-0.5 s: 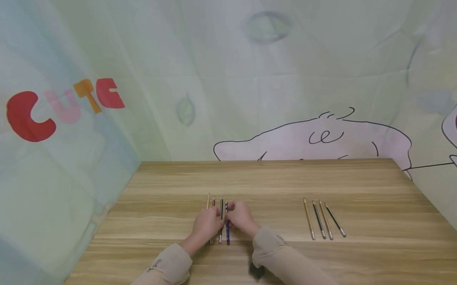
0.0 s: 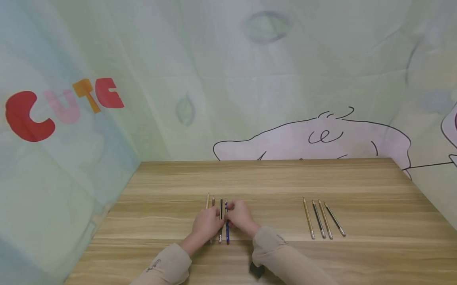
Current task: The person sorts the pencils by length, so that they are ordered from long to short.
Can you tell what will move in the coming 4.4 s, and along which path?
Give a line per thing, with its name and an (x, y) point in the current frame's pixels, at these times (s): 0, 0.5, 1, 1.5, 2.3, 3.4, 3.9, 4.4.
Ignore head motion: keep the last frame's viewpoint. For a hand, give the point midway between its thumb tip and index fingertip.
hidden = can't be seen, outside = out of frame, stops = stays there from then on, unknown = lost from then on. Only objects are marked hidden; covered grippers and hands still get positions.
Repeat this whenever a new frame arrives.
left hand: (214, 218) (214, 218) (214, 217) (215, 214) (222, 209) (237, 204) (252, 207) (266, 212)
right hand: (218, 212) (219, 211) (218, 211) (219, 211) (230, 210) (262, 205) (280, 199) (296, 201)

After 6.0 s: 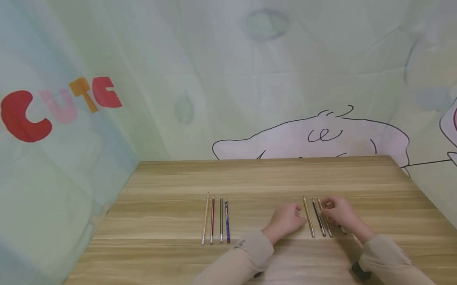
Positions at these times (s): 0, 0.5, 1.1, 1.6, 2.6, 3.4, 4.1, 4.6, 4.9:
yellow pencil: (308, 216) (308, 216) (309, 216) (305, 216) (301, 215) (301, 208) (298, 200) stops
tan pencil: (325, 217) (323, 217) (322, 217) (322, 217) (322, 217) (321, 209) (314, 202) (307, 201) (305, 200)
left hand: (293, 214) (298, 216) (299, 217) (296, 218) (292, 220) (292, 215) (289, 205) stops
right hand: (311, 207) (310, 208) (309, 209) (308, 209) (309, 210) (308, 202) (303, 195) (297, 195) (295, 194)

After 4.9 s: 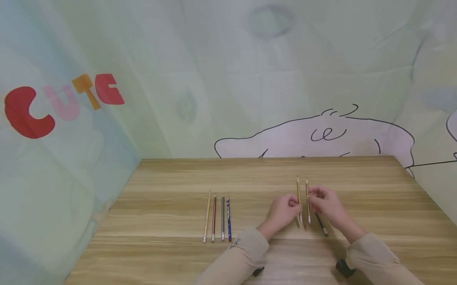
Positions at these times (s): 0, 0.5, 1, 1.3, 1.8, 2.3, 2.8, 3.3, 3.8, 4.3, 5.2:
yellow pencil: (299, 199) (300, 199) (300, 199) (296, 195) (282, 190) (271, 188) (260, 196) (253, 206) (246, 210) (244, 212) (240, 215)
tan pencil: (308, 200) (306, 200) (306, 200) (303, 198) (293, 193) (284, 191) (275, 195) (268, 201) (263, 207) (260, 209) (250, 214)
left hand: (291, 205) (292, 204) (292, 204) (288, 200) (274, 192) (263, 192) (253, 200) (244, 210) (237, 215) (235, 217) (231, 220)
right hand: (298, 194) (296, 194) (295, 193) (292, 191) (283, 187) (274, 186) (265, 188) (257, 195) (252, 200) (249, 202) (239, 207)

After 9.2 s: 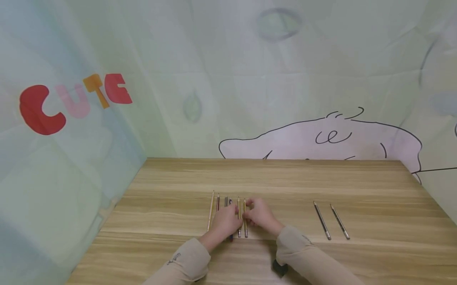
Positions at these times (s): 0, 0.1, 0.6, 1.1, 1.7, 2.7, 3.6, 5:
left hand: (231, 217) (231, 217) (231, 219) (232, 219) (232, 218) (236, 215) (258, 211) (293, 212)
right hand: (236, 209) (236, 209) (236, 211) (237, 211) (236, 211) (240, 209) (266, 202) (313, 197)

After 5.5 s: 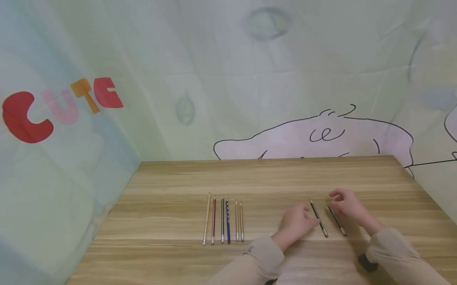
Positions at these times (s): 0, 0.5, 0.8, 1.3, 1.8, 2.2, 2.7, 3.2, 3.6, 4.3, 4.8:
short black striped pencil: (318, 218) (318, 218) (318, 217) (318, 218) (316, 219) (313, 218) (313, 218) (313, 216) (314, 213) (311, 203) (310, 199)
shortest black pencil: (336, 219) (336, 218) (336, 218) (336, 218) (336, 219) (337, 218) (337, 218) (337, 218) (335, 213) (332, 202) (330, 197)
left hand: (305, 214) (312, 219) (312, 221) (312, 221) (308, 222) (303, 223) (302, 224) (303, 224) (304, 220) (302, 211) (302, 205)
right hand: (318, 199) (319, 205) (319, 207) (320, 207) (320, 208) (321, 209) (321, 209) (322, 208) (320, 205) (320, 196) (319, 191)

